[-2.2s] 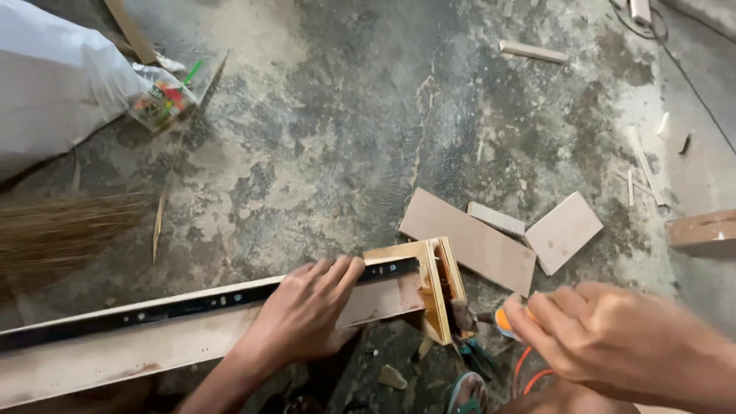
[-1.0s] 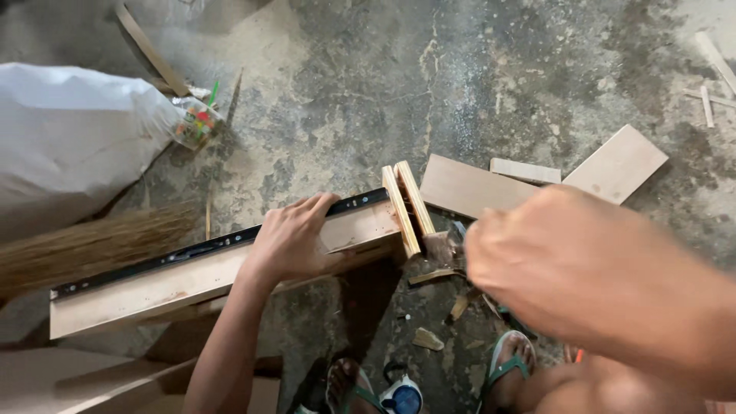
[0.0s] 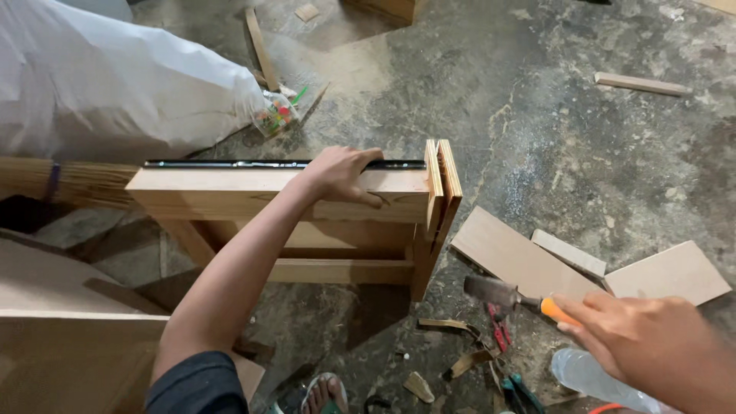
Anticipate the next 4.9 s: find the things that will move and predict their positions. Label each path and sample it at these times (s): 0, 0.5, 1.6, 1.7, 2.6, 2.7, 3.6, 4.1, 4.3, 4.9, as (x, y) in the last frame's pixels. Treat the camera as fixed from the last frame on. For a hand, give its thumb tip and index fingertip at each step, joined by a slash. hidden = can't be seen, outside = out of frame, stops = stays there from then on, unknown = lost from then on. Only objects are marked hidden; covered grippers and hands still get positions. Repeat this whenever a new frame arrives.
wooden drawer with black slide rail: (299, 219) (293, 209) (260, 244) (262, 243) (253, 240) (252, 240) (261, 240) (263, 238) (263, 236) (274, 216)
chisel with orange handle: (541, 305) (504, 266) (537, 227) (527, 236) hidden hidden (459, 255) (470, 262) (469, 257) (488, 244)
left hand: (385, 206)/(381, 155) (383, 195)/(377, 152) (384, 260)/(375, 208) (384, 261)/(377, 206) (392, 266)/(391, 213) (389, 260)/(390, 215) (386, 270)/(389, 218) (385, 258)/(389, 217) (381, 251)/(389, 214) (396, 240)/(391, 198)
right hand: (566, 332)/(560, 303) (527, 288)/(532, 270) (562, 246)/(554, 215) (555, 248)/(548, 224) (466, 240)/(478, 251) (469, 242)/(481, 252) (473, 257)/(496, 258) (494, 270)/(492, 252) (496, 265)/(489, 245) (467, 228)/(477, 244)

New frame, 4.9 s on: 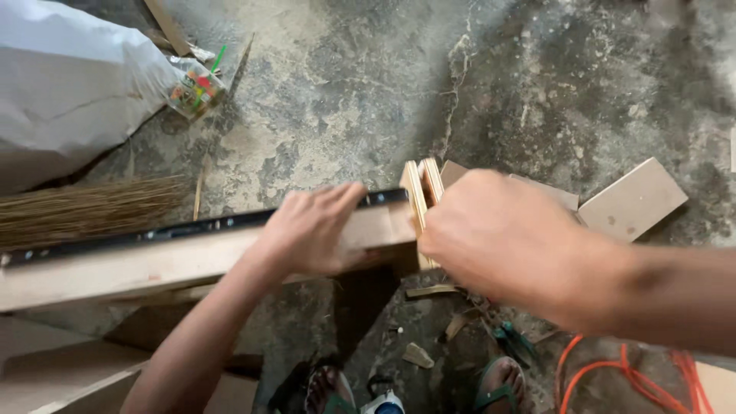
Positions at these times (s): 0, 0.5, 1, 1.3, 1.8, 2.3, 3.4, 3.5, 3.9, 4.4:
wooden drawer with black slide rail: (213, 262) (250, 233) (260, 227) (252, 228) (245, 230) (233, 220) (225, 233) stops
chisel with orange handle: (489, 261) (521, 256) (536, 293) (502, 275) (431, 248) hidden (432, 261) (430, 260) (433, 260) (438, 260)
left hand: (374, 255)/(358, 202) (377, 216)/(354, 155) (370, 193)/(350, 135) (367, 193)/(346, 137) (368, 194)/(347, 137) (364, 184)/(343, 130) (338, 223)/(342, 156) stops
right hand: (460, 243)/(475, 262) (580, 271)/(594, 274) (555, 304)/(600, 315) (531, 293)/(551, 291) (464, 264)/(478, 282) (448, 254)/(445, 278) (448, 283)/(461, 271) (451, 283)/(460, 270) (453, 284)/(462, 270) (458, 284)/(464, 266)

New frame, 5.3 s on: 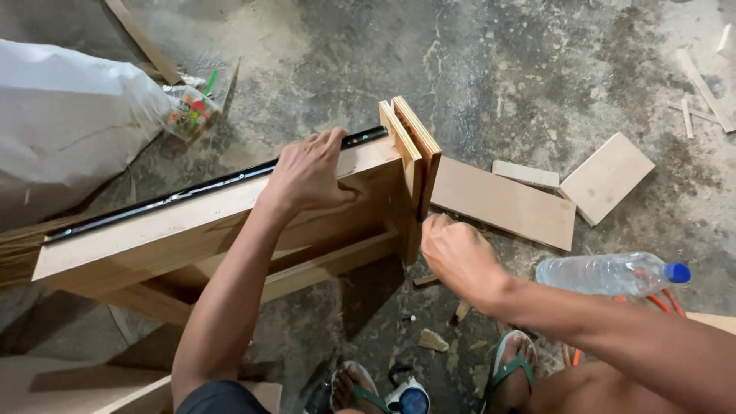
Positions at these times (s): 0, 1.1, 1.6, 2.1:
wooden drawer with black slide rail: (247, 230) (238, 218) (238, 215) (244, 212)
right hand: (439, 242)/(445, 226) (458, 242)/(453, 228) (441, 247)/(446, 235) (447, 241)/(451, 233)

